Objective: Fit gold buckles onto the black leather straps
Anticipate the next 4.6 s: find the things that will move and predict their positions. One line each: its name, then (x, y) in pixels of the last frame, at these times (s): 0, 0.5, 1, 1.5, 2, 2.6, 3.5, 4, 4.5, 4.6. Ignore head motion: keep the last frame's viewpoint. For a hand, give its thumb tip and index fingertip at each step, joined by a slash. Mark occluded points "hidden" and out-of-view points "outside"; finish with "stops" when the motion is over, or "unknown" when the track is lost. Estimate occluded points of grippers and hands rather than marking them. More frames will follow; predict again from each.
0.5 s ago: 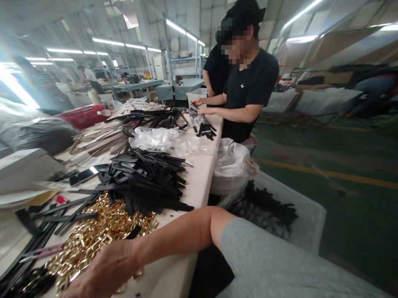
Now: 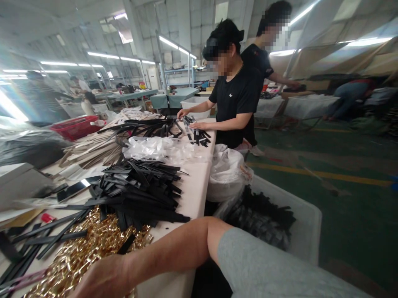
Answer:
black leather strap: hidden (118, 245) outside outside outside outside outside outside outside outside

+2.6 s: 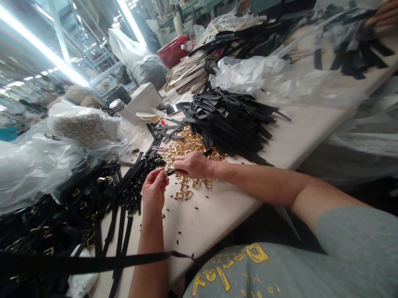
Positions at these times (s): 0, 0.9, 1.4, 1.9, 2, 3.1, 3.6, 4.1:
gold buckle: hidden hidden hidden (152, 177) (162, 173) (170, 172) hidden hidden
left hand: (166, 172)/(163, 170) (167, 173)/(169, 169) (169, 173)/(167, 169) (150, 176)/(150, 173) (162, 176)/(160, 171) (165, 175)/(165, 173) unknown

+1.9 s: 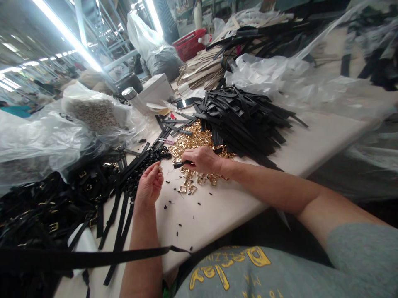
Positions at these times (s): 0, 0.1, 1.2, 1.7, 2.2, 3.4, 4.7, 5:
black leather strap: (182, 164) (181, 164) (187, 162) (186, 165) (186, 169) (186, 170) hidden (178, 173)
gold buckle: (159, 168) (170, 166) (177, 165) hidden hidden (176, 173) hidden hidden
left hand: (158, 167)/(157, 164) (170, 168)/(168, 163) (172, 167)/(172, 165) unknown

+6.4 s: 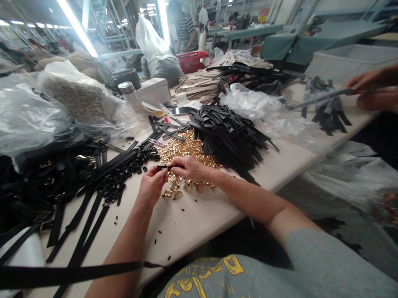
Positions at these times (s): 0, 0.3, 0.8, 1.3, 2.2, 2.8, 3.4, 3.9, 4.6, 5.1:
black leather strap: (167, 168) (165, 169) (165, 168) (165, 170) (166, 168) (166, 165) (173, 165) (175, 175) (168, 165) (167, 153)
gold buckle: (169, 168) (170, 169) (172, 170) (171, 169) (171, 169) (170, 166) hidden hidden (168, 164) (167, 160)
left hand: (169, 170)/(163, 168) (170, 171)/(166, 168) (173, 168)/(170, 166) (171, 168)/(168, 169) (171, 169)/(168, 167) (168, 166)/(167, 166) (163, 166)/(168, 166) (176, 171)/(176, 168) (168, 171)/(169, 172) (171, 169)/(171, 168)
right hand: (173, 170)/(173, 171) (174, 169)/(174, 171) (174, 171)/(174, 171) (172, 169)/(177, 171) (176, 168)/(176, 172) (172, 168)/(174, 172) (176, 165)/(178, 167) (176, 174)/(178, 172) (173, 163)/(176, 163) (168, 169)/(163, 167)

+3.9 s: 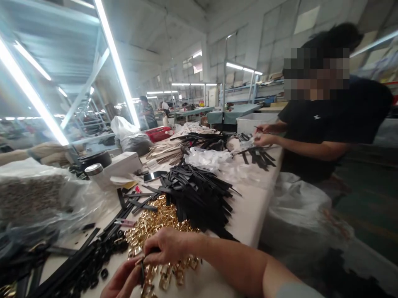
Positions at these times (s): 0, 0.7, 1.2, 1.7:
black leather strap: (142, 268) (134, 256) (132, 239) (124, 228)
left hand: (141, 263)/(143, 256) (133, 265)/(135, 266) (136, 262)/(137, 258) (143, 257)/(145, 258)
right hand: (145, 266)/(148, 260) (139, 251)/(144, 248) (133, 263)/(127, 261) (135, 253)/(129, 257)

